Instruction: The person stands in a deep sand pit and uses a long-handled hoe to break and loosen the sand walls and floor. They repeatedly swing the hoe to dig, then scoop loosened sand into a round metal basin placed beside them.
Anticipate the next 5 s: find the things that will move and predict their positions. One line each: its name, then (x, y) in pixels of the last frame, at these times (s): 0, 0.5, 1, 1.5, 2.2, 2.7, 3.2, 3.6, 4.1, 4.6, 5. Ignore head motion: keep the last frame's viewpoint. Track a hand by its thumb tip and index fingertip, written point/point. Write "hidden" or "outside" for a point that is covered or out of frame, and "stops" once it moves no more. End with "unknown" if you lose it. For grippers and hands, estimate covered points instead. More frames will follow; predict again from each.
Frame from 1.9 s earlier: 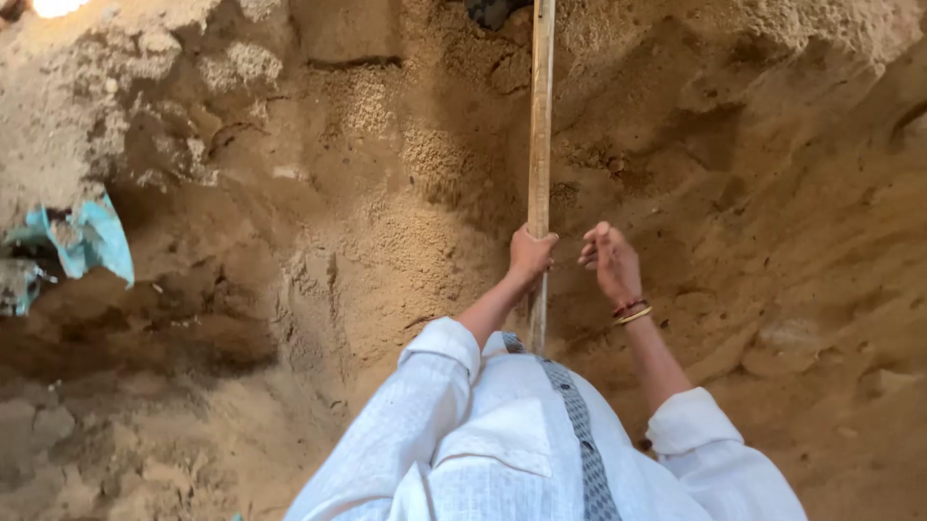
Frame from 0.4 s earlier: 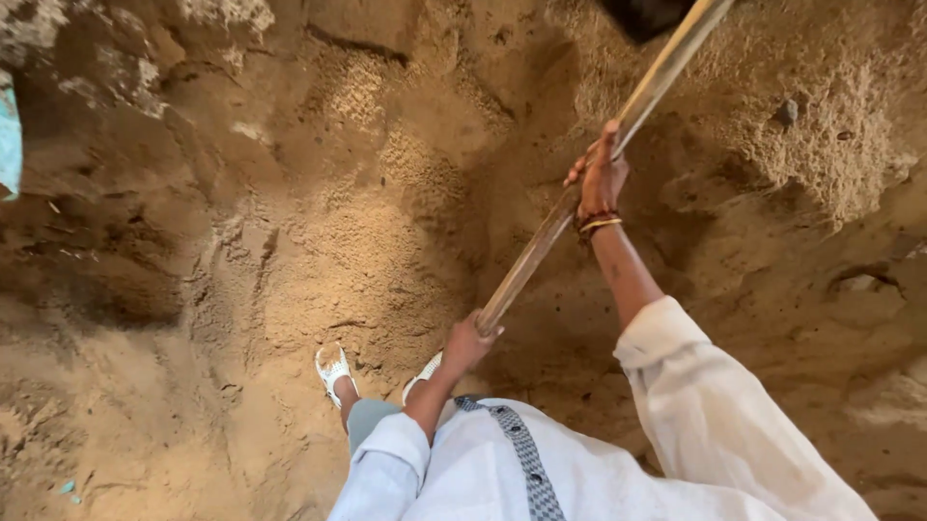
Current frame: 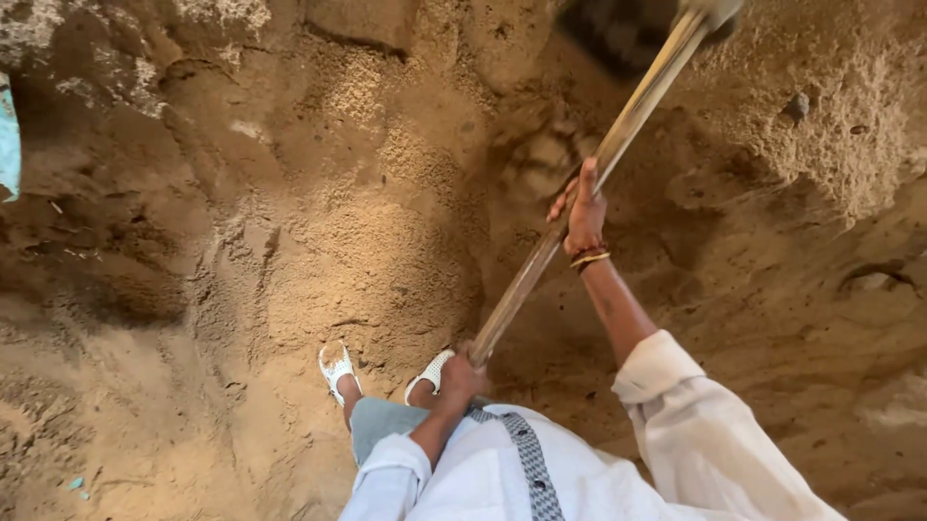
long-handled wooden hoe: (611, 149) (499, 145) (524, 86) (449, 148) (325, 155) (282, 58) (329, 67) (338, 150) (446, 125) (437, 241) (552, 167)
left hand: (491, 355)/(476, 352) (460, 350)/(448, 345) (444, 324)/(436, 314) (408, 366)/(396, 352) (344, 369)/(333, 358) (321, 322)/(305, 306) (336, 320)/(330, 316) (362, 356)/(353, 362) (390, 337)/(387, 327) (408, 422)/(399, 417) (456, 347)/(440, 338)
right hand: (592, 164)/(570, 190) (482, 141)/(473, 175) (491, 101)/(485, 134) (421, 159)/(423, 192) (281, 169)/(299, 198) (218, 72)/(247, 112) (263, 103)/(284, 139) (307, 160)/(325, 188) (387, 137)/(397, 175) (415, 252)/(418, 263) (516, 164)/(522, 176)

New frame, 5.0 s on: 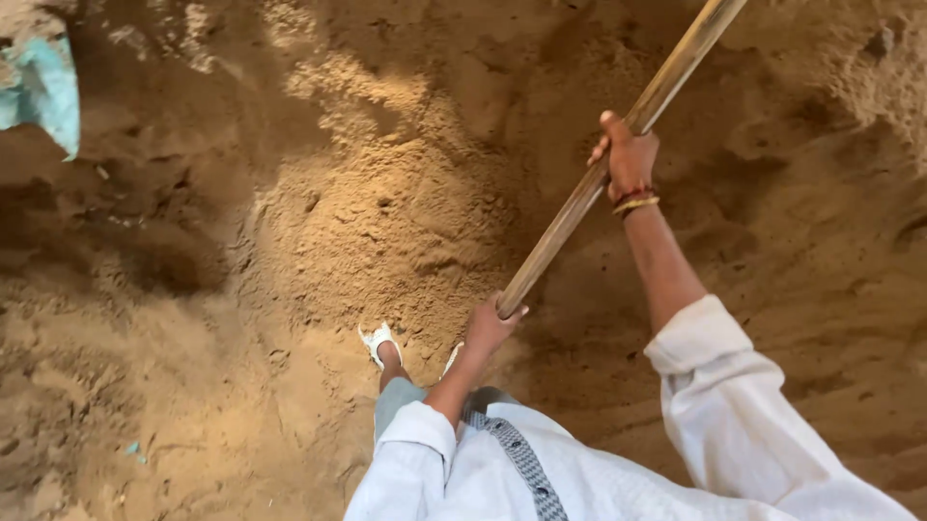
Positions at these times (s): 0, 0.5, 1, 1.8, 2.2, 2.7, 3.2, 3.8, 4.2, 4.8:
long-handled wooden hoe: (640, 119) (588, 200) (589, 146) (512, 117) (416, 227) (373, 88) (389, 231) (362, 137) (407, 224) (463, 223)
left hand: (526, 309)/(507, 301) (505, 393)/(490, 389) (511, 337)/(492, 331) (469, 327)/(457, 316) (419, 409)/(409, 407) (374, 333)/(362, 316) (404, 416)/(389, 406) (373, 353)/(357, 342) (401, 415)/(390, 406) (415, 407)/(407, 397)
right hand: (606, 115)/(609, 129) (553, 219)/(551, 224) (554, 160)/(559, 175) (478, 133)/(490, 137) (398, 247)/(401, 253) (330, 140)/(340, 146) (369, 256)/(373, 259) (342, 178)/(350, 185) (391, 253)/(394, 260) (452, 251)/(452, 260)

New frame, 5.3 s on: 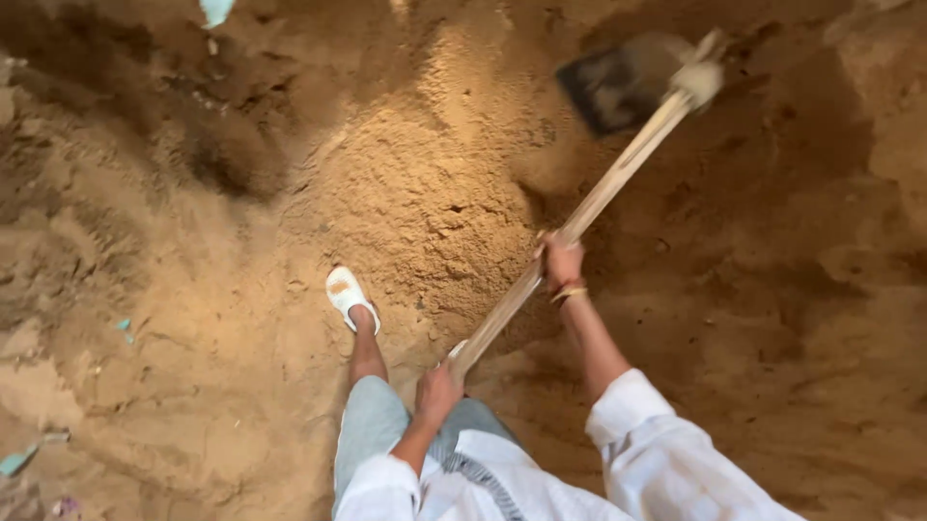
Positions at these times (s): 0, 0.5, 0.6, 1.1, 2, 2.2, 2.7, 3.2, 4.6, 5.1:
long-handled wooden hoe: (591, 207) (469, 232) (463, 244) (483, 156) (542, 205) (505, 277) (619, 244) (543, 309) (531, 180) (465, 263)
left hand: (458, 372)/(453, 359) (424, 395)/(413, 394) (423, 405)/(412, 404) (410, 352)/(396, 337) (445, 367)/(439, 358) (441, 427)/(433, 423) (481, 391)/(473, 373) (461, 439)/(450, 431) (440, 358)/(430, 350) (430, 420)/(419, 420)
right hand: (541, 232)/(545, 235) (457, 245)/(456, 253) (449, 256)/(449, 265) (442, 188)/(445, 196) (511, 230)/(509, 237) (486, 291)/(484, 295) (567, 265)/(572, 272) (519, 313)/(515, 316) (488, 215)/(492, 220) (446, 284)/(447, 293)

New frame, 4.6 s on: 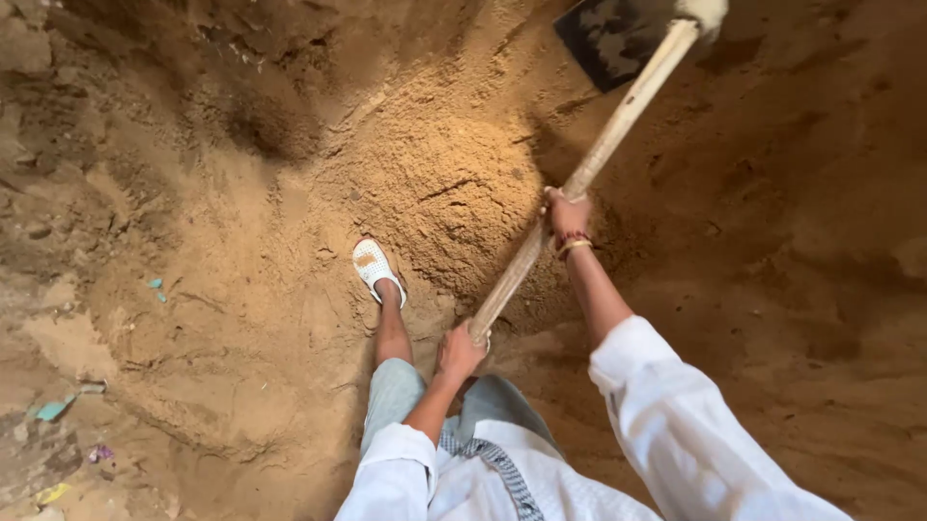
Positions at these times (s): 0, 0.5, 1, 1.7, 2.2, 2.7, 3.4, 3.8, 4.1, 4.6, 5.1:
long-handled wooden hoe: (597, 155) (514, 240) (478, 189) (641, 223) (582, 334) (577, 339) (607, 346) (518, 356) (436, 413) (433, 432) (410, 436)
left hand: (486, 336)/(475, 327) (470, 399)/(458, 398) (432, 359)/(419, 346) (533, 390)/(518, 371) (544, 462)/(529, 457) (503, 472)/(496, 456) (458, 474)/(454, 451) (452, 492)/(444, 474) (429, 508)/(424, 512) (426, 502)/(422, 511) (392, 508)/(387, 515)
right hand: (547, 190)/(551, 195) (491, 261)/(493, 270) (459, 214)/(458, 225) (588, 260)/(596, 264) (544, 354)/(549, 357) (544, 343)/(544, 354) (548, 365)/(552, 367) (459, 420)/(464, 420) (467, 515)/(470, 503) outside outside

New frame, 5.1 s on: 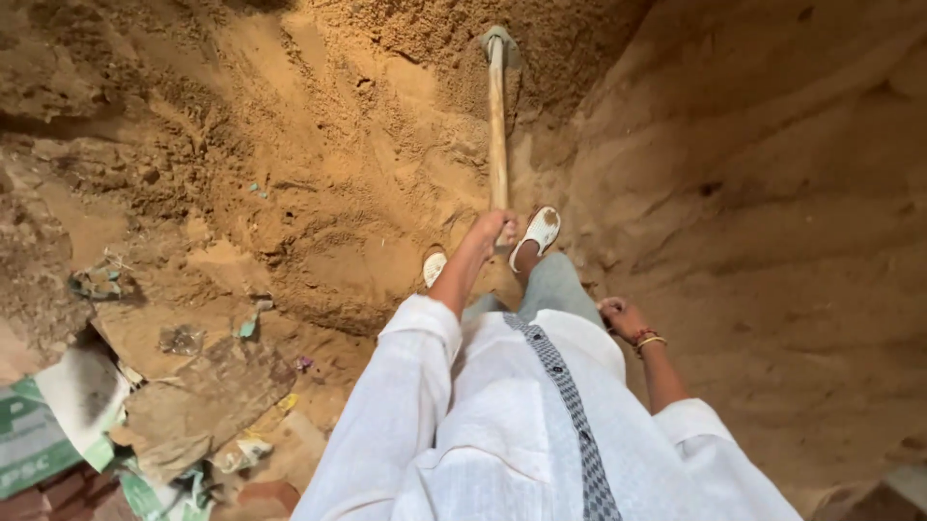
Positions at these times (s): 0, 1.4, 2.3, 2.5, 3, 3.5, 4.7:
long-handled wooden hoe: (498, 130) (453, 247) (487, 306) (482, 302) (474, 294) (472, 301) (463, 334)
left hand: (520, 217)/(516, 223) (495, 293)/(501, 297) (509, 324)/(510, 338) (512, 318)/(511, 330) (515, 324)/(520, 329) (502, 370)/(500, 376) (474, 363)/(472, 364)
right hand: (603, 301)/(601, 303) (470, 322)/(489, 319) (509, 406)/(513, 383) (512, 403)/(520, 385) (496, 371)/(513, 352) (475, 420)/(485, 403) (519, 456)/(517, 433)

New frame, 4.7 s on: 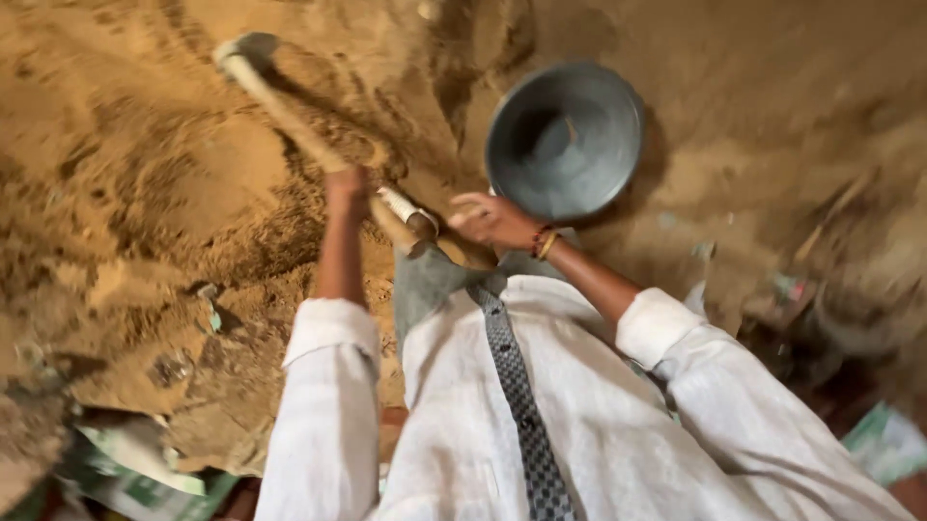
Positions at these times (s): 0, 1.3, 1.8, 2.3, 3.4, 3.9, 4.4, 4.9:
long-handled wooden hoe: (311, 145) (254, 100) (255, 99) (335, 154) (589, 287) (609, 310) (469, 151) (463, 155)
round metal basin: (565, 140) (612, 225) (654, 286) stops
left hand: (362, 168)/(364, 172) (253, 118)/(254, 119) (252, 124)/(250, 128) (346, 178)/(343, 178) (580, 246)/(577, 245) (589, 259)/(592, 262) (473, 126)/(474, 140) (507, 209)/(502, 212)
right hand: (460, 225)/(456, 203) (596, 257)/(594, 255) (569, 209)/(559, 206) (438, 236)/(417, 251) (670, 437)/(675, 415) (671, 442)/(677, 424) (528, 261)/(543, 253) (512, 285)/(519, 272)

